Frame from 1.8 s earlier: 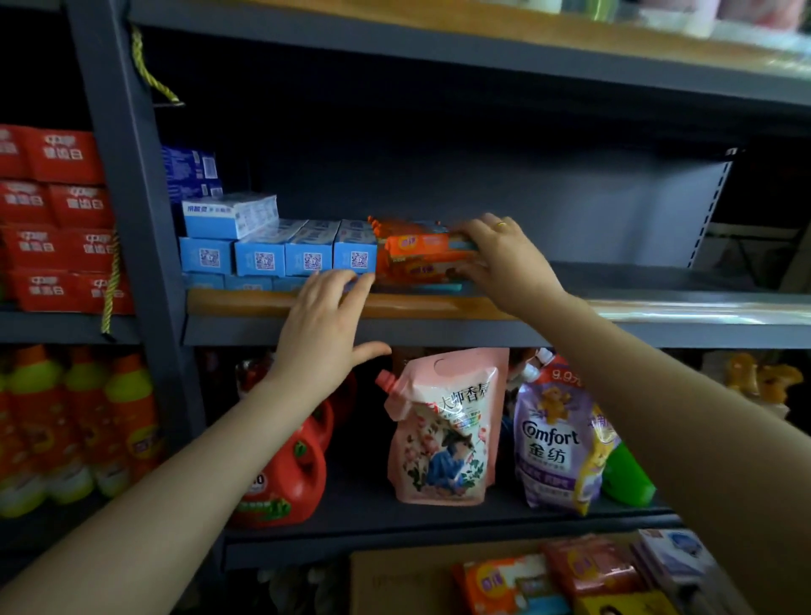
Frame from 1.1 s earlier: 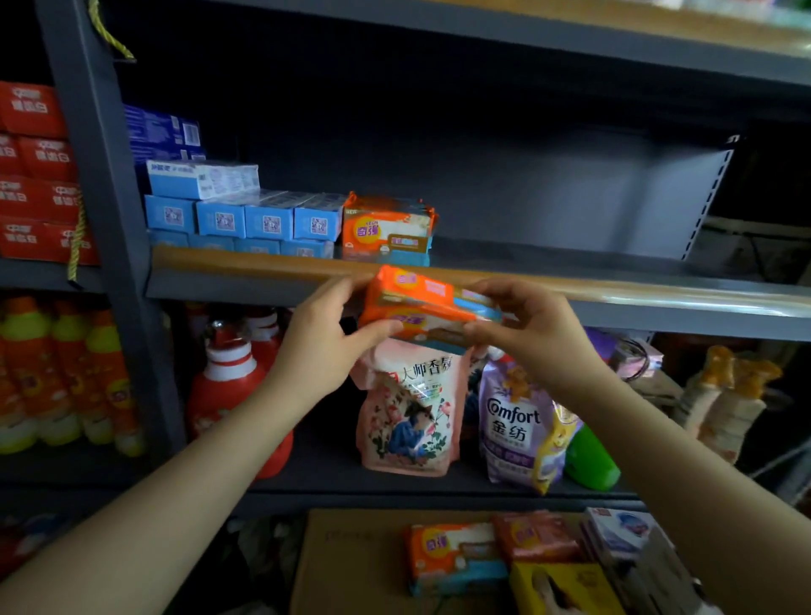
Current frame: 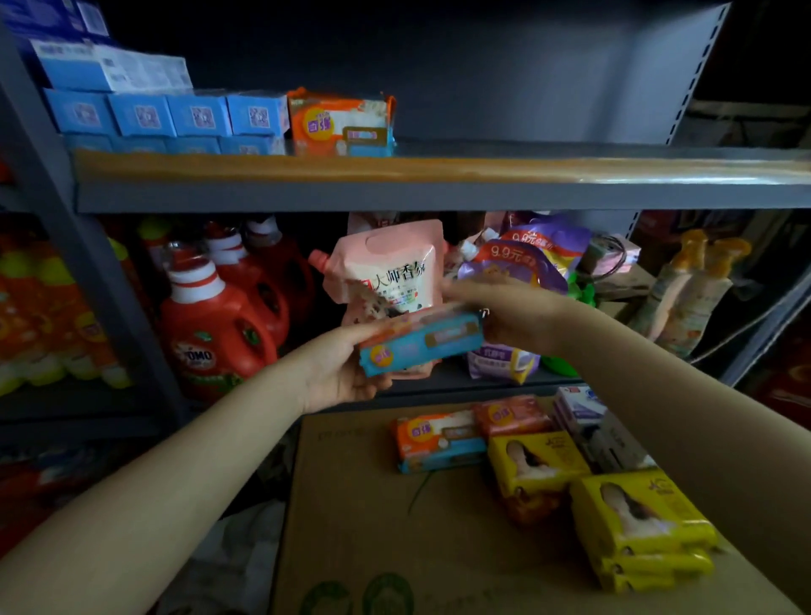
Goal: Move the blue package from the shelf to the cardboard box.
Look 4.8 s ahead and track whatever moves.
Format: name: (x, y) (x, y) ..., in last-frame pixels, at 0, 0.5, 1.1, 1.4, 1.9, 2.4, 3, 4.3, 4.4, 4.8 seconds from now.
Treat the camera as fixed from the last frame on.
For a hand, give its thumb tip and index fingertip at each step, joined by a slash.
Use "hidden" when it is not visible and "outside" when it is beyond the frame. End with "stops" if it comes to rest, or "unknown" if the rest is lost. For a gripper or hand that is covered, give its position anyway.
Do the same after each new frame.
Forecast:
orange and blue soap package: (421, 340) (420, 418) (440, 434) stops
orange and blue soap package: (342, 126) (342, 126) (342, 126) (342, 126) (336, 123) (327, 71) (364, 172) (427, 389) (432, 399) (441, 405)
left hand: (395, 322)/(404, 354) (398, 399)/(391, 402) (378, 289)/(368, 260) (297, 151)/(270, 100) (290, 158)/(262, 106) (291, 158)/(260, 113) (356, 171)/(337, 84) (400, 367)/(393, 356) (403, 389)/(393, 367) (409, 406)/(401, 378)
right hand: (437, 289)/(434, 302) (455, 360)/(455, 359) (410, 255)/(406, 253) (379, 133)/(374, 134) (342, 122)/(330, 77) (351, 94)/(348, 45) (379, 195)/(382, 156) (444, 421)/(438, 354) (451, 426)/(444, 369) (453, 416)/(444, 360)

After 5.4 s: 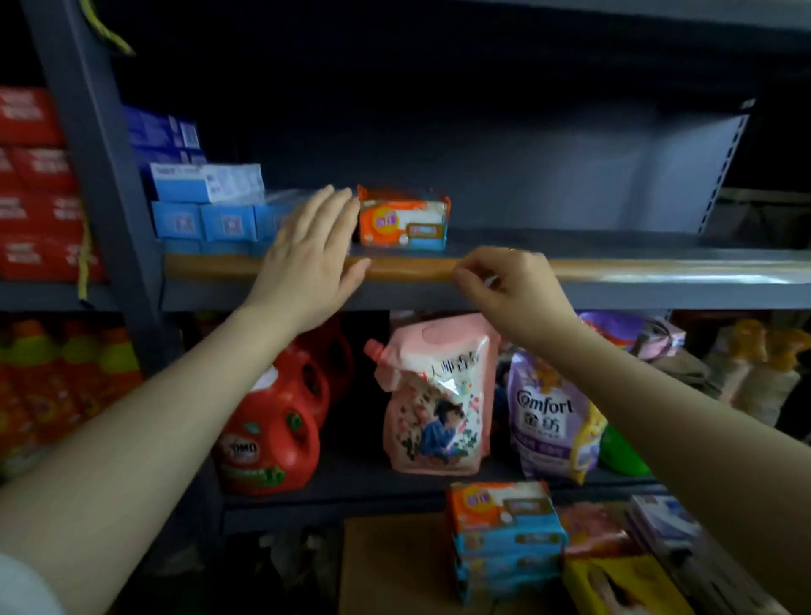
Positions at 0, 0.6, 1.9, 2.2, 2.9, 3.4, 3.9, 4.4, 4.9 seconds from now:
orange and blue soap package: (404, 222) (398, 219) (488, 294) (515, 380) (549, 519) outside outside stops
left hand: (365, 258)/(347, 208) (360, 259)/(344, 209) (433, 320)/(426, 275) (449, 378)/(457, 358) (505, 494)/(488, 488) outside/(467, 579) (469, 551)/(442, 533) (377, 264)/(352, 228) (374, 270)/(343, 205)
right hand: (460, 271)/(458, 280) (413, 218)/(413, 182) (507, 314)/(504, 261) (535, 311)/(525, 311) (525, 418)/(530, 453) (530, 499)/(527, 511) (497, 464)/(490, 471) (468, 274)/(462, 256) (417, 204)/(416, 168)

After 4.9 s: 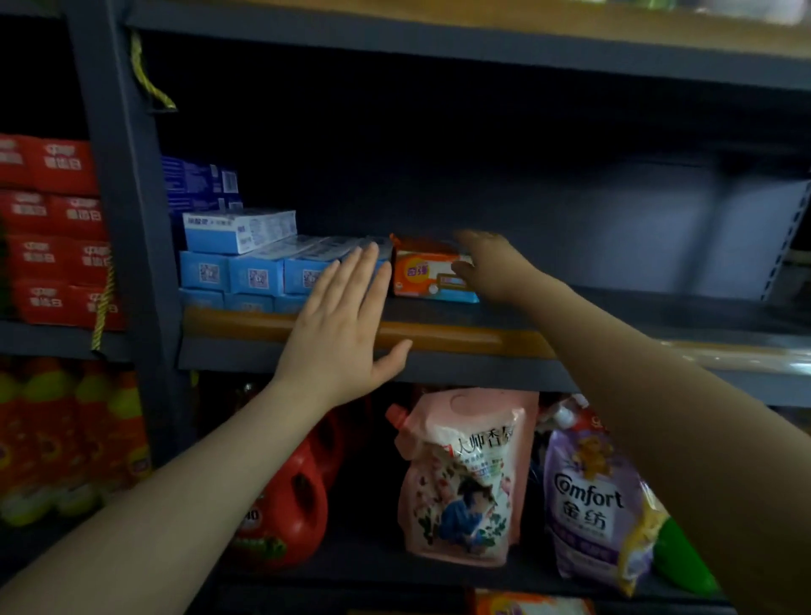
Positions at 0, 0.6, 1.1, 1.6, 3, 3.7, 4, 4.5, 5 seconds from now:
orange and blue soap package: (435, 271) (428, 266) (481, 268) (470, 391) (517, 614) outside outside stops
left hand: (404, 336)/(376, 263) (403, 337)/(375, 273) (411, 307)/(370, 231) (424, 422)/(414, 362) outside/(479, 600) outside outside/(516, 606) (403, 296)/(386, 267) (404, 305)/(381, 263)
right hand: (453, 263)/(454, 225) (445, 286)/(443, 254) (505, 313)/(506, 279) (494, 430)/(498, 361) (556, 518)/(547, 572) (563, 606)/outside (551, 572)/(543, 561) (524, 348)/(513, 338) (445, 285)/(452, 240)

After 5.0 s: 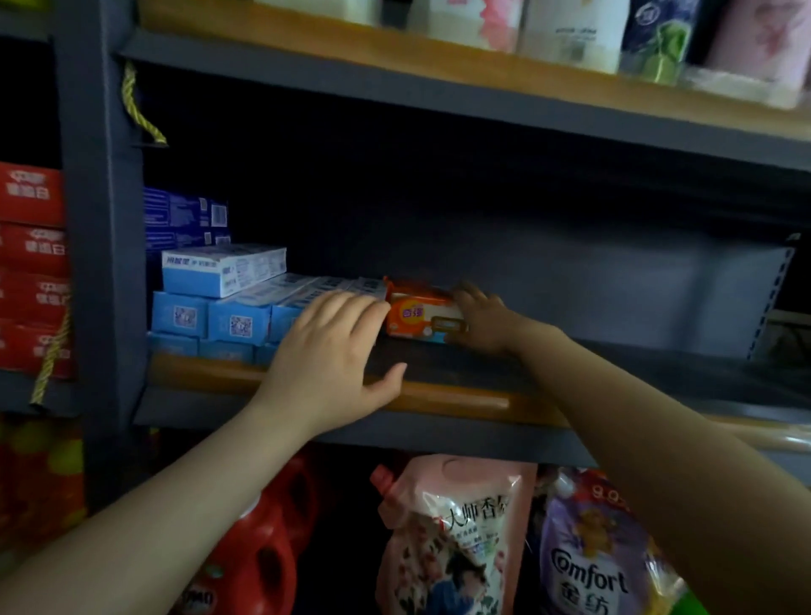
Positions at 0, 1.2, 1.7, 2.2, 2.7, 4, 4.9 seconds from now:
orange and blue soap package: (426, 313) (509, 369) (538, 535) outside outside outside outside
left hand: (399, 360)/(376, 311) (463, 415)/(419, 314) (529, 604)/(481, 489) outside/(513, 573) outside (448, 541)/(457, 519) (397, 343)/(382, 323)
right hand: (439, 334)/(447, 286) (550, 423)/(549, 368) (569, 558)/(590, 502) outside/(644, 583) outside outside (436, 316)/(440, 287)

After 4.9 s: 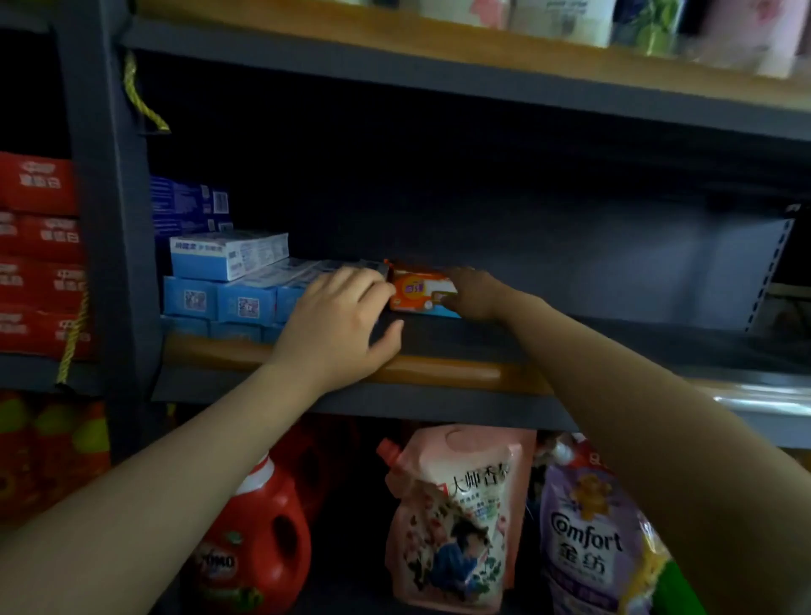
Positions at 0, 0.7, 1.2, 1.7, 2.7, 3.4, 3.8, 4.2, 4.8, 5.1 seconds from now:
orange and blue soap package: (424, 292) (428, 293) (519, 309) (556, 520) (541, 590) outside outside outside outside outside
left hand: (398, 319)/(384, 302) (387, 316)/(382, 301) (458, 380)/(417, 295) (532, 550)/(517, 484) (488, 600)/(492, 558) (501, 601)/(517, 612) outside outside (494, 580)/(464, 528) (407, 332)/(392, 300)
right hand: (436, 295)/(440, 267) (439, 304)/(447, 280) (545, 349)/(559, 308) (587, 553)/(590, 492) outside/(613, 589) outside/(623, 560) outside outside (582, 556)/(583, 562) (559, 373)/(550, 381)

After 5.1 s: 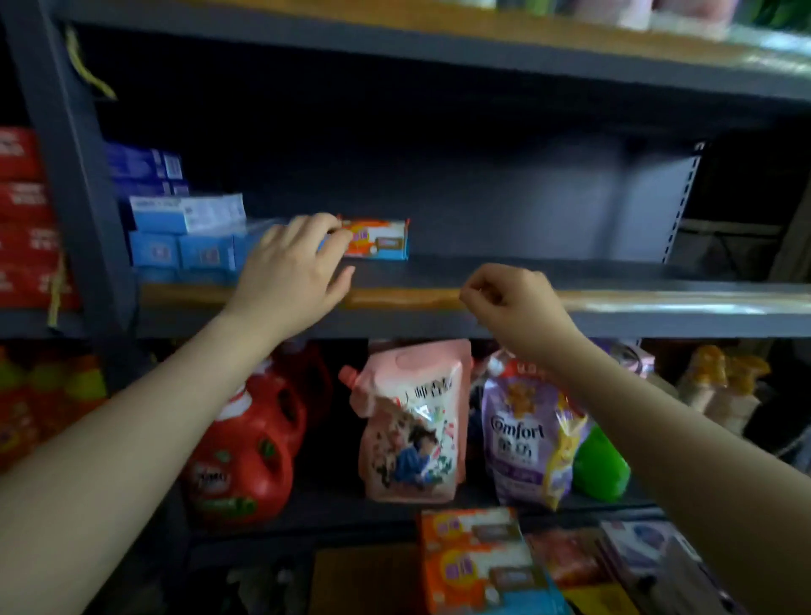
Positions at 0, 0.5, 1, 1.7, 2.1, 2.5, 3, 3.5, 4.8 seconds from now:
orange and blue soap package: (375, 238) (375, 238) (376, 240) (382, 231) (431, 244) (469, 323) (495, 350) (497, 421) (473, 509)
left hand: (346, 266)/(334, 243) (337, 259)/(326, 245) (330, 253)/(326, 244) (322, 250)/(319, 247) (372, 248)/(328, 199) (434, 340)/(411, 290) (450, 368)/(447, 324) (464, 396)/(465, 419) (480, 587)/(437, 537)
right hand: (470, 290)/(465, 297) (391, 235)/(397, 232) (393, 244)/(395, 213) (411, 234)/(419, 210) (452, 272)/(472, 239) (488, 353)/(507, 308) (552, 378)/(563, 323) (551, 363)/(535, 389) (494, 484)/(504, 498)

